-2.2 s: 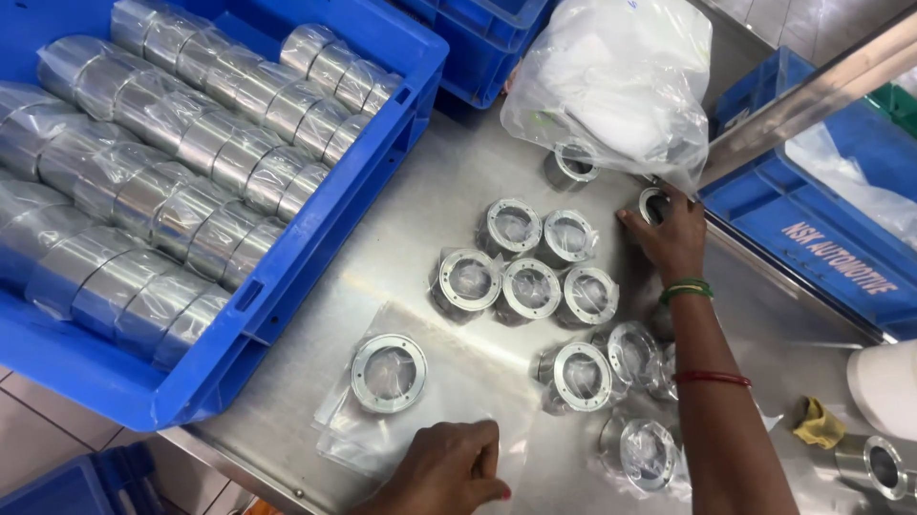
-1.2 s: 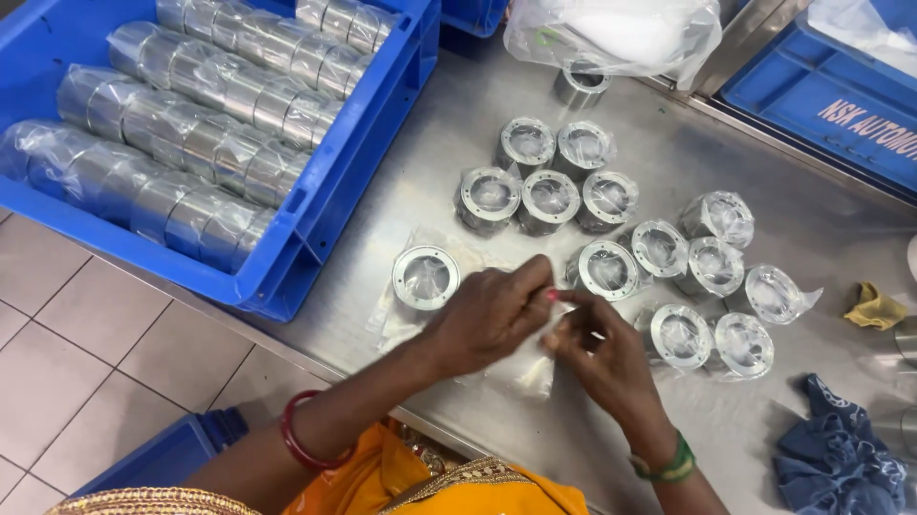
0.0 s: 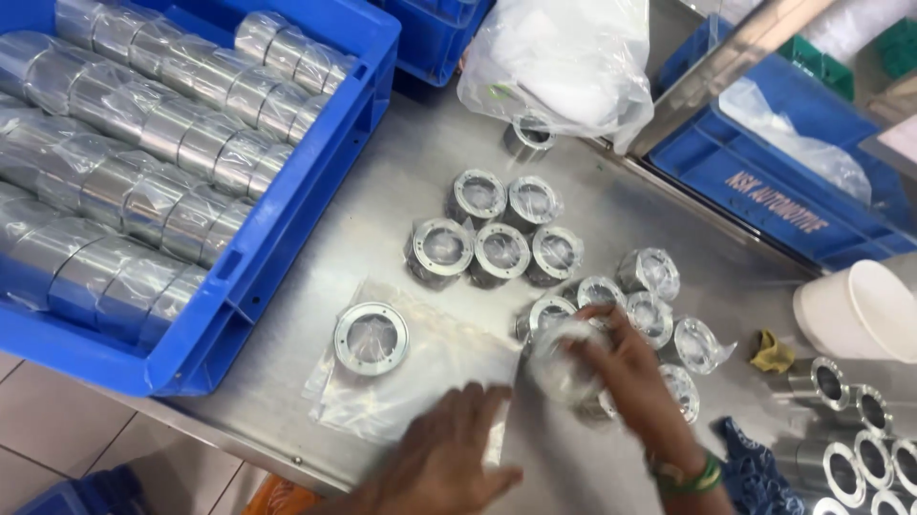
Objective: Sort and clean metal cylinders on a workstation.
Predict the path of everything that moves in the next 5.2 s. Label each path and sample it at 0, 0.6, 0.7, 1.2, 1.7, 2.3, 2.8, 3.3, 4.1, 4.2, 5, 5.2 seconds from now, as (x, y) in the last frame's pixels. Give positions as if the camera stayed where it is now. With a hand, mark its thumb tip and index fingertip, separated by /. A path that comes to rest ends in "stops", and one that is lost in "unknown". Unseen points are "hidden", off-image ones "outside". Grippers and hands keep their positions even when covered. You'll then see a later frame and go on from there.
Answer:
metal cylinder: (566, 358) (586, 222) stops
metal cylinder: (529, 136) (529, 136) (524, 126) (561, 181) (481, 403) (509, 397) (547, 399) (555, 429) (575, 356) (582, 379) (561, 423) (569, 443)
metal cylinder: (547, 319) (547, 319) (547, 319) (547, 319) (547, 319) (547, 319) (547, 319) (547, 319) (547, 319) (582, 386) (582, 436) (577, 450)
metal cylinder: (612, 385) (612, 385) (612, 385) (612, 385) (612, 385) (612, 385) (612, 385) (612, 385) (612, 385) (612, 385) (597, 445) (580, 452)
metal cylinder: (676, 393) (676, 393) (676, 393) (676, 393) (676, 393) (676, 393) (676, 393) (676, 393) (692, 443) (704, 405) (638, 471) (596, 475)
small clear plastic bag: (563, 358) (594, 222) stops
small clear plastic bag: hidden hidden hidden (456, 410) (465, 434) (534, 406) (544, 400) (552, 428) (569, 354) (577, 377) (559, 421) (569, 442)
left hand: (508, 468)/(503, 395) (470, 429)/(467, 429) (469, 425)/(463, 425) (473, 395)/(462, 397) (468, 373)/(452, 367) (484, 417)/(488, 362) (537, 420)/(514, 387) (547, 475)/(567, 390) (552, 391)/(589, 327) (555, 419)/(591, 363) (570, 465)/(576, 388) (534, 479)/(580, 393)
right hand: (581, 336)/(583, 313) (563, 165)/(572, 170) (519, 149)/(552, 140) (566, 176)/(553, 165) (494, 366)/(504, 367) (518, 409)/(521, 395) (509, 423)/(546, 368) (541, 412)/(550, 366) (641, 452)/(651, 409) (661, 420)/(684, 378) (589, 492)/(618, 407) (564, 489)/(592, 398)

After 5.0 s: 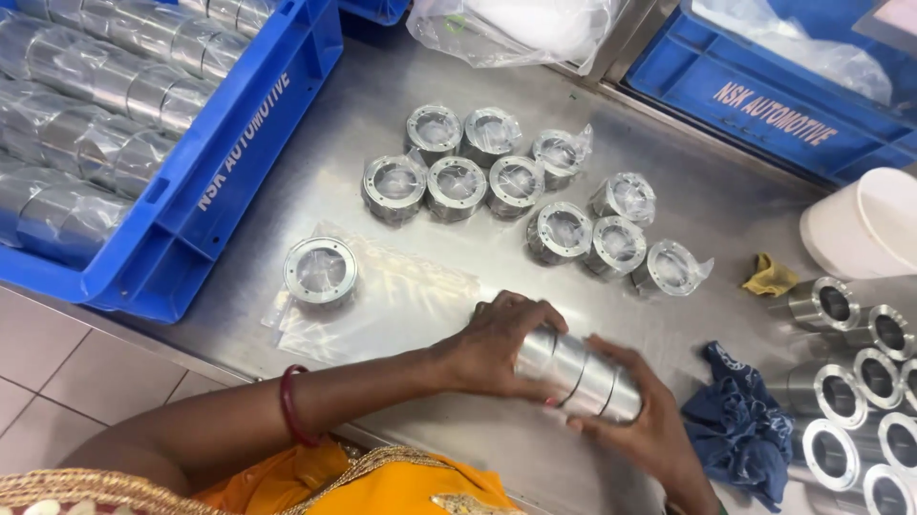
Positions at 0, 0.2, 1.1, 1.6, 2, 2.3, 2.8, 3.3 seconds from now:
blue crate full of wrapped cylinders: (136, 129) (136, 129) (136, 129) (136, 129) (136, 129) (136, 129) (176, 102) (143, 52)
metal cylinder: (536, 353) (552, 376) outside outside outside outside hidden hidden
metal cylinder: (565, 369) (565, 386) outside outside (209, 4) outside hidden hidden
metal cylinder: (592, 385) (580, 395) outside outside (229, 16) outside hidden hidden
metal cylinder: (619, 398) (584, 408) outside outside (244, 23) outside hidden hidden
small clear plastic bag: (536, 353) (552, 376) outside outside outside outside hidden hidden
left hand: (554, 398)/(558, 325) (523, 415)/(565, 331) outside outside (162, 7)/outside (161, 34)/outside outside (137, 291)/(149, 281)
right hand: (575, 422)/(603, 341) (559, 427)/(584, 339) outside (185, 3)/outside outside (249, 31)/(214, 10) (300, 167)/(318, 157) (138, 50)/(157, 44)

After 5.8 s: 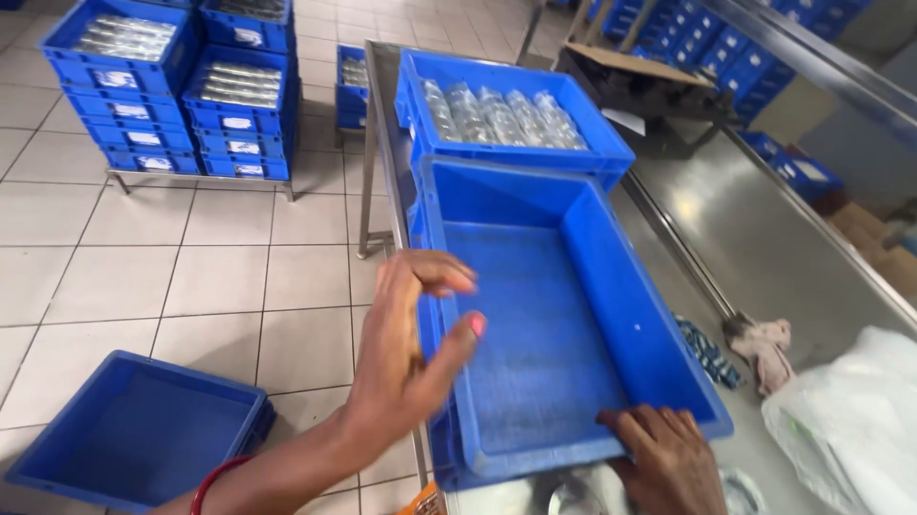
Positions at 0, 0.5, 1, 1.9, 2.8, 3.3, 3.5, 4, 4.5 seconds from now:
blue plastic crate: (552, 322) (561, 279) (537, 281) (570, 229) (594, 301) (624, 324) (625, 338) (631, 358) (650, 361)
dark striped cloth: (708, 353) (708, 353) (708, 353) (708, 353) (693, 433) (766, 369) (510, 244) (671, 281) hidden
left hand: (490, 314)/(449, 256) (478, 306)/(450, 263) (393, 323)/(399, 323) (446, 346)/(444, 339) (492, 315)/(485, 284) (435, 392)/(438, 327) (447, 403)/(444, 345) (449, 421)/(447, 365) (460, 470)/(470, 407)

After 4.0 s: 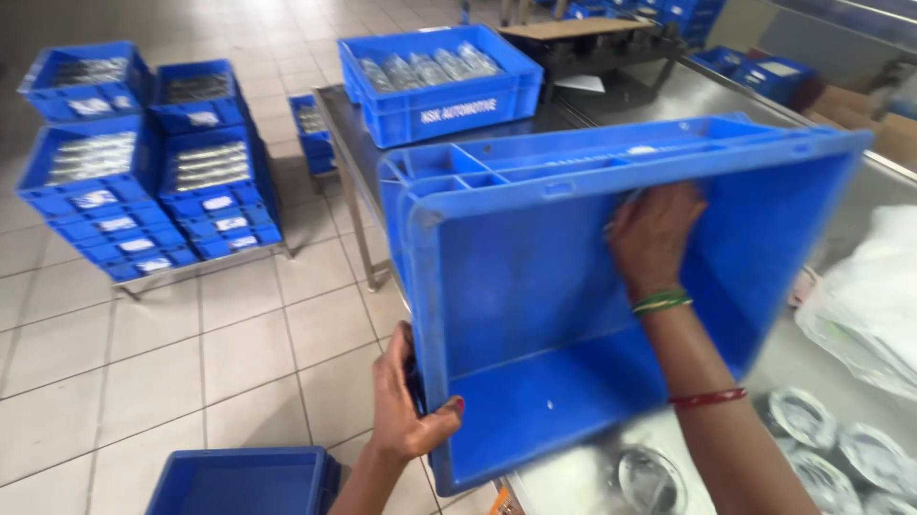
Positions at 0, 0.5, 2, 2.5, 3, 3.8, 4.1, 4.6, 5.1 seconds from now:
blue plastic crate: (609, 293) (634, 292) (523, 296) (555, 269) (611, 297) stops
dark striped cloth: (630, 212) hidden (775, 318) stops
metal cylinder: hidden hidden (751, 477) (751, 477) (727, 463) (791, 513) outside outside (755, 419)
metal cylinder: hidden hidden outside outside outside outside outside outside (785, 450)
metal cylinder: hidden hidden outside outside outside outside outside outside (796, 465)
metal cylinder: hidden hidden outside outside outside outside outside outside (798, 464)
left hand: (449, 401)/(433, 350) (474, 443)/(465, 383) (458, 338)/(416, 299) (472, 283)/(476, 286) (740, 514)/(746, 419) outside/(845, 485) outside outside (684, 383)/(791, 354)
right hand: (624, 204)/(657, 170) (642, 317)/(644, 315) (869, 352)/(897, 323) outside/(890, 495) outside outside outside outside (728, 469)/(812, 390)

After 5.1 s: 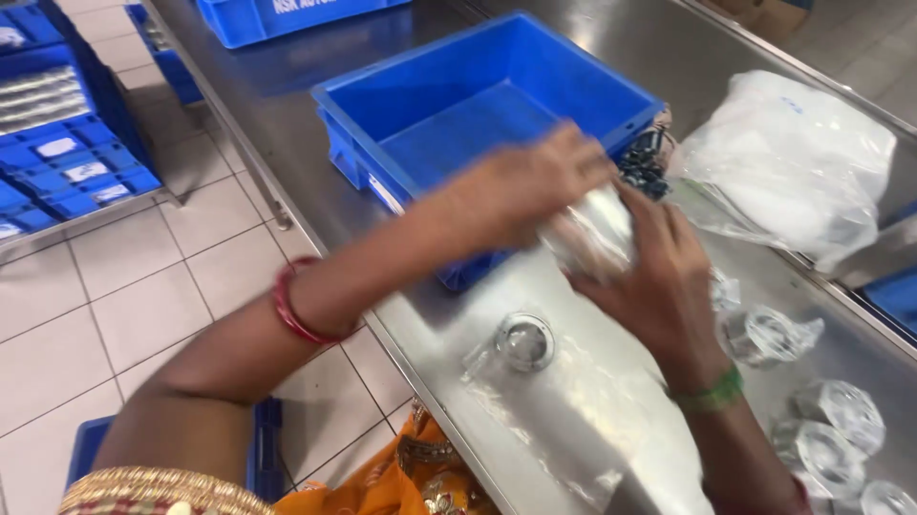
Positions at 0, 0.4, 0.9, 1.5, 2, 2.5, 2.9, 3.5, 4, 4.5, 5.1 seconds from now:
metal cylinder: (759, 336) (759, 336) (759, 336) (701, 354) (833, 386) (804, 380) (774, 397) (697, 447) (587, 196) (408, 157) (430, 183)
metal cylinder: (573, 217) (432, 111) (451, 207) stops
metal cylinder: (585, 229) (442, 120) (467, 222) stops
metal cylinder: (606, 252) (460, 142) (498, 251) stops
metal cylinder: (596, 240) (451, 132) (482, 237) stops
metal cylinder: (632, 257) (632, 257) (632, 257) (630, 265) (666, 252) (705, 284) (681, 342) (671, 403) (564, 169) (389, 138) hidden
metal cylinder: (721, 293) (721, 293) (721, 293) (721, 293) (721, 293) (700, 304) (713, 361) (683, 417) (572, 178) (396, 146) (398, 158)
metal cylinder: (838, 415) (838, 415) (838, 415) (838, 415) (838, 415) (775, 398) (734, 380) (686, 434) (579, 188) (403, 151) (414, 170)
small clear plastic bag: (771, 335) (771, 335) (771, 335) (701, 354) (834, 386) (805, 380) (777, 397) (700, 446) (589, 193) (408, 154) hidden
left hand: (537, 215)/(613, 169) (409, 147)/(468, 115) (469, 241)/(471, 238) (655, 292)/(672, 243) (677, 283)/(688, 232) (697, 324)/(727, 282) (662, 382)/(722, 335) (635, 420)/(701, 389) (551, 157)/(602, 130) (355, 157)/(411, 135) (417, 153)/(402, 144)
right hand: (566, 275)/(620, 190) (435, 171)/(481, 131) (555, 204)/(556, 196) (663, 366)/(695, 333) (777, 389)/(814, 376) (756, 407)/(782, 371) (708, 404)/(764, 358) (648, 454)/(723, 402) (541, 225)/(603, 141) (384, 185)/(420, 149) (452, 215)/(441, 203)

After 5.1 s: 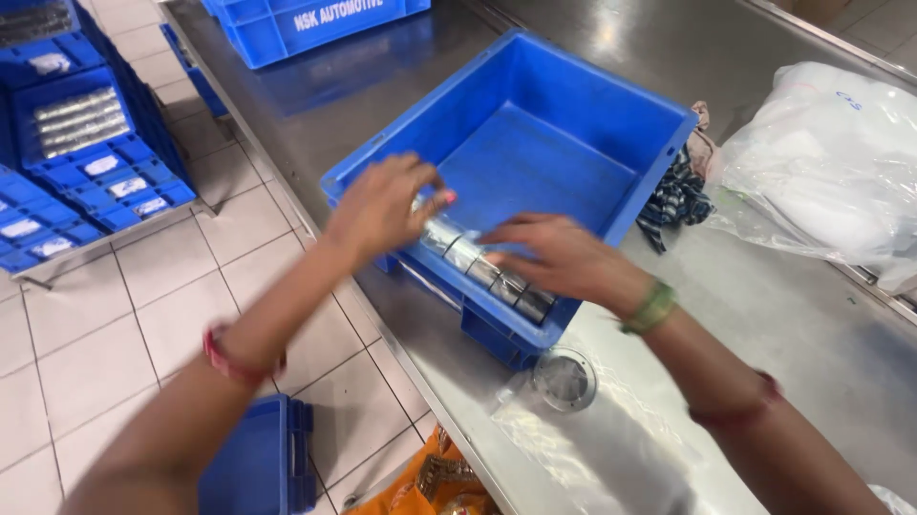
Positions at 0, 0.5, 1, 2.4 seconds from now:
metal cylinder: outside outside outside (738, 358)
metal cylinder: hidden hidden outside (774, 411)
left hand: (452, 199)/(436, 188) (422, 194)/(420, 190) (584, 301)/(579, 307) (763, 385)/(733, 312)
right hand: (492, 263)/(479, 247) outside outside outside

